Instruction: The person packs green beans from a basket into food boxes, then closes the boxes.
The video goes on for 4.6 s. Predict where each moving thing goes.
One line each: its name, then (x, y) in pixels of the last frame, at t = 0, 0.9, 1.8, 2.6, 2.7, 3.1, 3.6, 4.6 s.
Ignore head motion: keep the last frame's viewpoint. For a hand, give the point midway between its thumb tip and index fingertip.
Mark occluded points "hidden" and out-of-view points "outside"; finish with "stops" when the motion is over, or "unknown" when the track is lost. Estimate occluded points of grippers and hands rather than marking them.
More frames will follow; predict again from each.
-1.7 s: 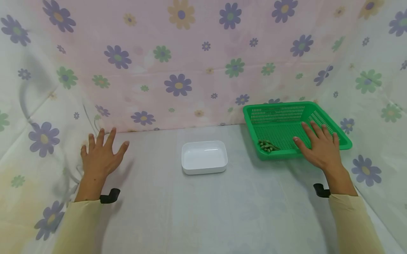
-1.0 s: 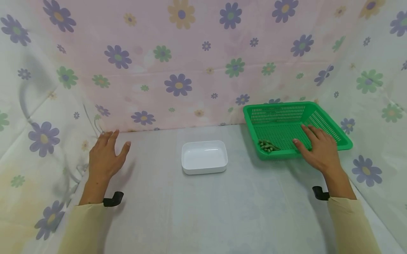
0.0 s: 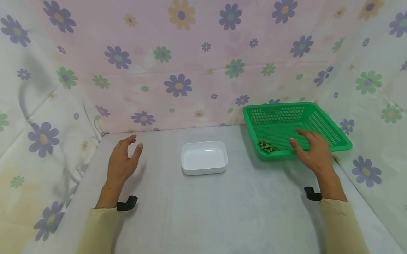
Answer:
left hand: (135, 140) (163, 141) (177, 150) (179, 153) stops
right hand: (289, 135) (281, 137) (272, 145) (267, 142) (268, 142) (267, 143) (265, 143) (267, 137)

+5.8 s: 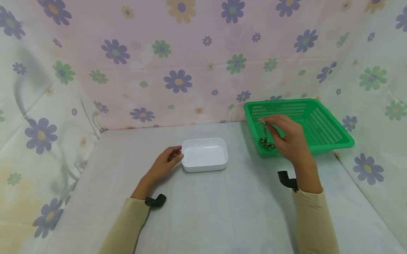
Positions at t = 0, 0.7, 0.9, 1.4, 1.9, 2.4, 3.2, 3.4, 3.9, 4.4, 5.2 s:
green bean: (265, 129) (243, 132) (236, 134) (221, 138) (210, 140) (204, 142) (203, 146) (203, 147) (203, 151) (204, 153) (206, 154)
right hand: (259, 124) (237, 128) (229, 130) (213, 135) (203, 140) (198, 142) (197, 147) (197, 148) (199, 151) stops

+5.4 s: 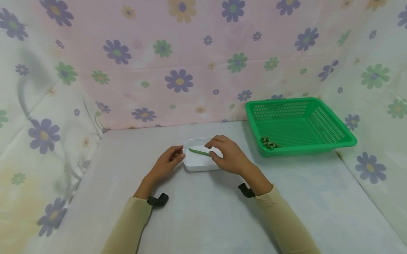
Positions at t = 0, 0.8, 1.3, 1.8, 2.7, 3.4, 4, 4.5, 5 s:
green bean: hidden hidden hidden hidden hidden hidden (279, 140) (280, 136) (283, 131)
right hand: (204, 150) (233, 146) (262, 134) (274, 137) (270, 142) (269, 143) (273, 138) (275, 133) (278, 128)

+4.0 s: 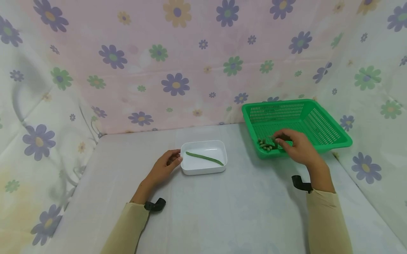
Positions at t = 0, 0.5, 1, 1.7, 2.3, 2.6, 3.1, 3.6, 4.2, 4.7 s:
green bean: (275, 142) (276, 137) (279, 133) (282, 129) (280, 122) (269, 122) (247, 124) (227, 130) (213, 138) (207, 143)
right hand: (270, 140) (271, 135) (274, 129) (278, 124) (276, 118) (266, 116) (242, 119) (222, 124) (205, 134) (199, 141)

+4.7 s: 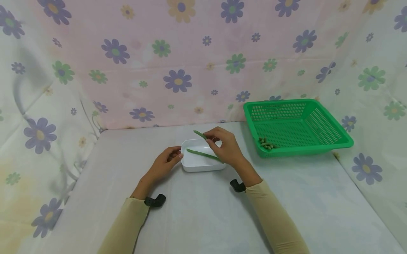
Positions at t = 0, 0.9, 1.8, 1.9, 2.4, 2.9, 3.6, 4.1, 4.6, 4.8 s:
green bean: (209, 140) (205, 148) (206, 154) stops
right hand: (201, 138) (198, 147) (201, 149) (201, 148) (209, 149) (230, 136) (264, 126) (268, 134) (268, 142) (267, 143)

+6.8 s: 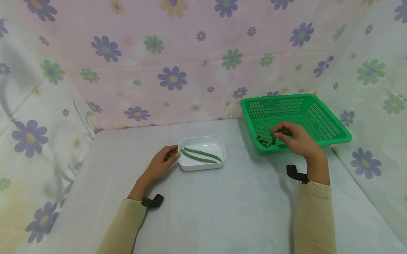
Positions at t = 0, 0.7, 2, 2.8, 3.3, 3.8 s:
green bean: (273, 134) (276, 126) (256, 122) (225, 128) (209, 135) (200, 143)
right hand: (269, 134) (271, 124) (251, 121) (219, 127) (203, 134) (193, 143)

